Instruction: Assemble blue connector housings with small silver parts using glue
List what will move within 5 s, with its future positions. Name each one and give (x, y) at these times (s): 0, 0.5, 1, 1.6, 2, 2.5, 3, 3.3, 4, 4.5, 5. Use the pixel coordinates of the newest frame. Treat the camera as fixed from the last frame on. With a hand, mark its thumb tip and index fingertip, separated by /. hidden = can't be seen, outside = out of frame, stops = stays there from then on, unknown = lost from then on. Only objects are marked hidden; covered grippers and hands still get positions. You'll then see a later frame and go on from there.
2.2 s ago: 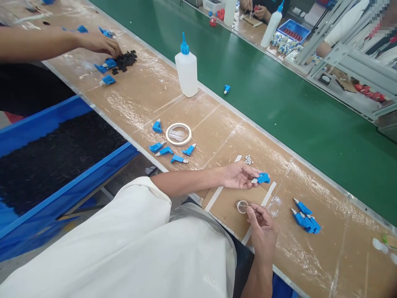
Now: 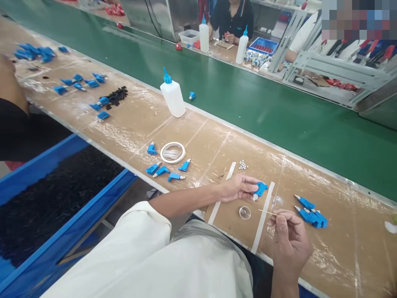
blue connector housing: (261, 190) (262, 195) (261, 195) (261, 196) (260, 195) (260, 194) (258, 183) (241, 149) (235, 143) (237, 147) (244, 162)
thin wooden glue stick: (268, 213) (274, 208) (274, 208) (271, 209) (271, 209) (289, 216) (254, 214) (247, 215) stops
small silver part: hidden hidden hidden hidden hidden hidden hidden hidden hidden (258, 168) (266, 203)
left hand: (262, 189)/(264, 188) (262, 195)/(268, 195) (260, 195)/(267, 196) (261, 196)/(266, 197) (260, 195)/(266, 197) (261, 194)/(268, 194) (258, 184)/(264, 183) (236, 152)/(244, 147) (233, 144)/(236, 140) (235, 150)/(240, 145) (240, 164)/(248, 158)
right hand: (280, 217)/(277, 218) (281, 211)/(274, 217) (273, 209)/(269, 212) (270, 210)/(267, 214) (269, 209)/(266, 212) (295, 215)/(294, 222) (260, 216)/(260, 216) (260, 209)/(260, 204) (248, 164)/(246, 170) (254, 173)/(255, 174) (268, 202)/(264, 201)

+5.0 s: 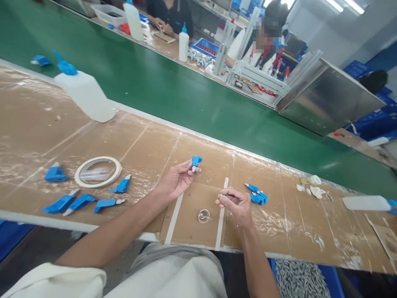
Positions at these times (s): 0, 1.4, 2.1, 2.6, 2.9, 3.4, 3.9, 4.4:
blue connector housing: (196, 162) (188, 179) (177, 178) (180, 179) (183, 179) (176, 178) (177, 177) (178, 183)
small silver part: (219, 197) (215, 194) (211, 195) (212, 196) (212, 197) (211, 200) hidden hidden
left hand: (192, 165)/(199, 158) (209, 185)/(218, 178) (209, 187)/(218, 179) (210, 190)/(218, 180) (212, 191)/(218, 182) (213, 193)/(219, 184) (211, 187)/(217, 179) (212, 191)/(217, 183)
right hand: (220, 196)/(218, 195) (218, 195)/(218, 194) (213, 195)/(214, 195) stops

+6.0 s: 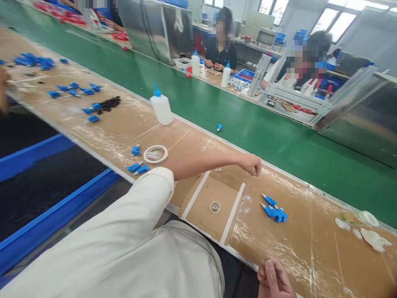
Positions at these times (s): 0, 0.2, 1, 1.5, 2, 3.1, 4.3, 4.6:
blue connector housing: (270, 200) (270, 200) (270, 201) (265, 206) (258, 205) (234, 176) (231, 175) (230, 176)
left hand: (248, 175)/(254, 179) (241, 173)/(243, 177) (264, 203)/(272, 204) (263, 208)/(263, 207) (256, 212)/(253, 207) (230, 177)/(238, 172) (229, 176)/(234, 171) (229, 177)/(234, 172)
right hand: (266, 260)/(265, 258) (269, 260)/(269, 257) (262, 242)/(260, 242) (270, 226)/(271, 212) (256, 206)/(254, 200) (218, 210)/(218, 209) (216, 207)/(214, 209) (212, 206)/(209, 206)

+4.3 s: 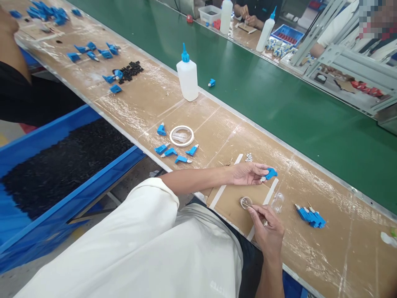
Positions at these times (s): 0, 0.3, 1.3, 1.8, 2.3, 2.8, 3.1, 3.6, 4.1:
blue connector housing: (270, 174) (269, 175) (271, 177) (277, 188) (277, 190) stops
thin wooden glue stick: (250, 207) (249, 207) (256, 206) (288, 202) (285, 199) (281, 202) stops
left hand: (269, 175)/(275, 171) (270, 177)/(275, 172) (272, 178)/(276, 174) (277, 185)/(281, 186) (277, 189)/(281, 188) stops
right hand: (251, 209)/(248, 209) (248, 207)/(244, 206) (262, 208)/(259, 210) (298, 208)/(297, 210) (293, 206)/(293, 208) (282, 205)/(284, 207) stops

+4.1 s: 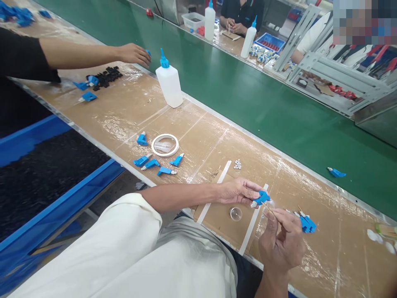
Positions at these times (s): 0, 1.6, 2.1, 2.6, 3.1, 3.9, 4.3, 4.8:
blue connector housing: (262, 198) (245, 147) (238, 135) (241, 134) (241, 134) (242, 139) (242, 142) (248, 152)
blue connector housing: (337, 173) (305, 164) (289, 174) stops
thin wooden glue stick: (269, 209) (237, 214) stops
small silver part: hidden hidden hidden hidden hidden hidden (250, 175) (277, 230)
left hand: (261, 197)/(266, 194) (243, 147)/(248, 142) (236, 136)/(241, 129) (237, 135)/(243, 128) (237, 135)/(244, 128) (239, 139)/(246, 131) (240, 142)/(243, 136) (246, 153)/(250, 148)
right hand: (270, 213)/(271, 216) (300, 164)/(299, 165) (254, 172)/(252, 170) (241, 166)/(238, 167) (247, 169)/(244, 169) (243, 172)/(242, 176) (247, 178)/(250, 179) (284, 237)/(279, 225)

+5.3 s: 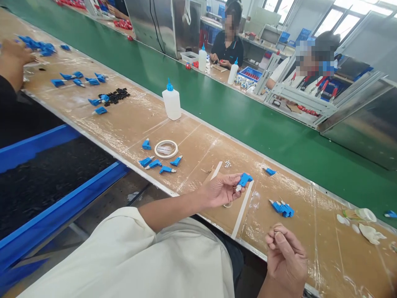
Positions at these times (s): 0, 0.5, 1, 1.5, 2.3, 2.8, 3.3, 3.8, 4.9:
blue connector housing: (244, 180) (231, 176) (238, 177) (242, 189) (240, 190) (239, 192) (244, 194) (243, 190) (226, 123)
small silver part: (275, 230) (266, 218) (262, 212) (243, 200) (239, 200) (237, 202) hidden hidden hidden
left hand: (242, 181)/(247, 176) (230, 177)/(235, 173) (237, 177)/(241, 176) (241, 189)/(246, 187) (240, 192)/(245, 188) (240, 195)/(245, 190) (247, 196)/(250, 191) (246, 191)/(249, 189) (228, 126)/(228, 121)
right hand: (277, 232)/(275, 230) (268, 223)/(270, 218) (264, 213)/(266, 213) (244, 202)/(245, 202) (239, 203)/(241, 202) (238, 203)/(240, 203) (244, 202)/(246, 201) (246, 200)/(244, 197) unknown

